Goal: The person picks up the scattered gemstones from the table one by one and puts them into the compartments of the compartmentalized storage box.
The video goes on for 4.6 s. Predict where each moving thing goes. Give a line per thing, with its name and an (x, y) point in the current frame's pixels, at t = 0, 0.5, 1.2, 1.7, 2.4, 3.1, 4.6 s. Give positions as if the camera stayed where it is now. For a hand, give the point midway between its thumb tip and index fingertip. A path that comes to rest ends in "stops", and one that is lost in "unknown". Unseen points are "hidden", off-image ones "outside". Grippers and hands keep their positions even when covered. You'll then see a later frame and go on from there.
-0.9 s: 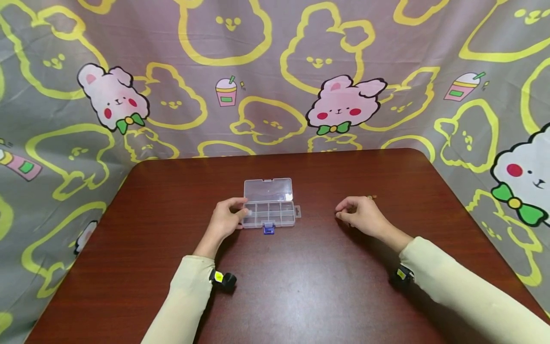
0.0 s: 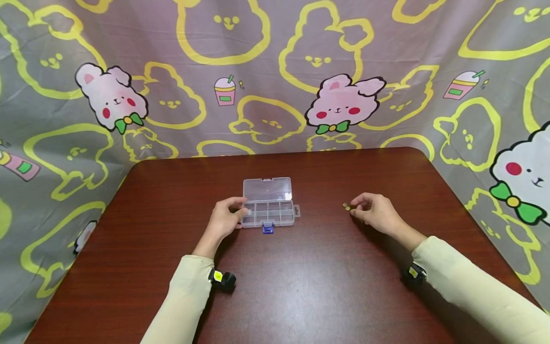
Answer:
yellow-green gemstone: (348, 208) (348, 209) (347, 210) (349, 212) (346, 213) (328, 211) (292, 203)
right hand: (352, 210) (348, 209) (349, 210) (352, 212) (348, 213) (329, 212) (293, 204)

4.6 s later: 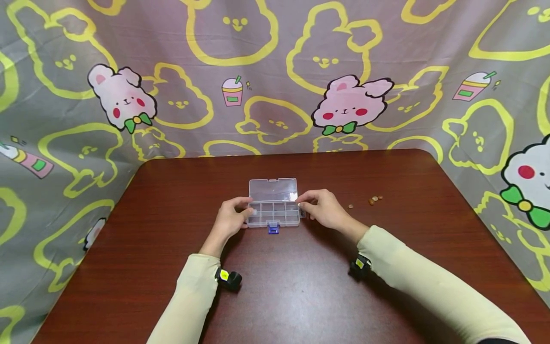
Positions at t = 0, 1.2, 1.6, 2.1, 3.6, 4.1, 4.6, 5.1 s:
yellow-green gemstone: (298, 204) (290, 204) (289, 204) (288, 208) stops
right hand: (298, 204) (290, 205) (289, 205) (293, 205) (345, 211) (350, 209) stops

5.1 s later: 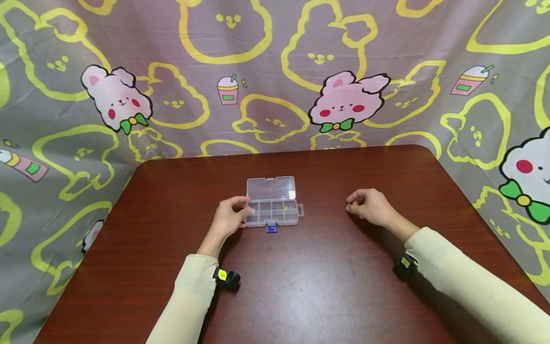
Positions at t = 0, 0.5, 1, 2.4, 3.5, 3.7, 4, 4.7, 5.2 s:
small pale yellow gemstone: (348, 204) (348, 206) (347, 209) (310, 212) (279, 209) (274, 210) (265, 211) (253, 212) (251, 213)
right hand: (348, 206) (349, 209) (349, 211) (311, 213) (279, 211) (273, 212) (265, 214) (253, 215) (251, 216)

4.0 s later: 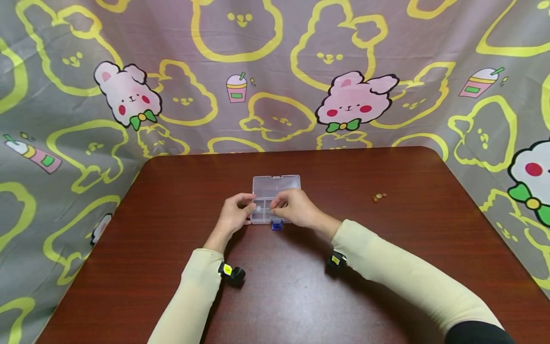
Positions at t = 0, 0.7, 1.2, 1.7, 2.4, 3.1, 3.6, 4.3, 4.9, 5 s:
small pale yellow gemstone: (271, 208) (259, 210) (257, 210) (256, 210) (264, 210) stops
right hand: (272, 212) (259, 213) (257, 214) (256, 214) (268, 212) (313, 211) (340, 211) (370, 206) (374, 199) (374, 199)

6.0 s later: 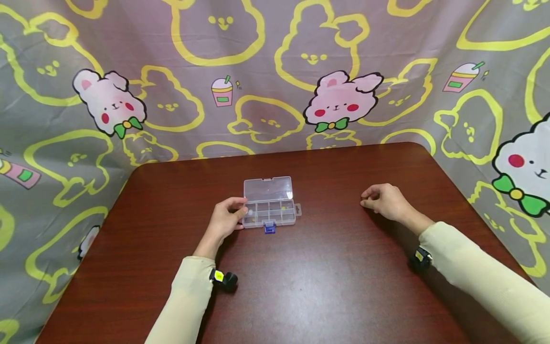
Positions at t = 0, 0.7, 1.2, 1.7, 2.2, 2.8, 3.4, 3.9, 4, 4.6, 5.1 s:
orange gemstone: (363, 202) (356, 201) (345, 201) (334, 201) (319, 202) (301, 203) (292, 205) (285, 206) (284, 206) (277, 206) (270, 209)
right hand: (363, 201) (356, 201) (345, 201) (333, 203) (318, 204) (300, 205) (290, 208) (284, 208) (283, 208) (277, 208) (270, 210)

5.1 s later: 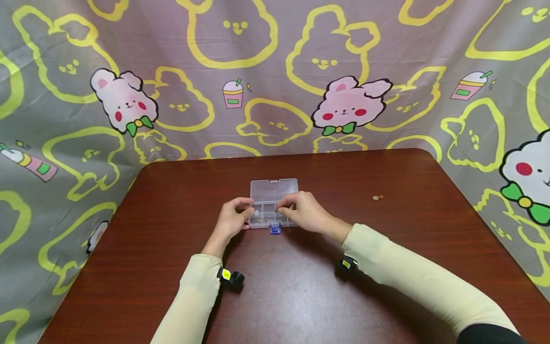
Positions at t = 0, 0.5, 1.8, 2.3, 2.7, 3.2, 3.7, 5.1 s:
orange gemstone: (277, 210) (270, 213) (266, 215) (266, 223) stops
right hand: (277, 210) (270, 214) (265, 216) (268, 215) (291, 210) (329, 213) (355, 213) (374, 198)

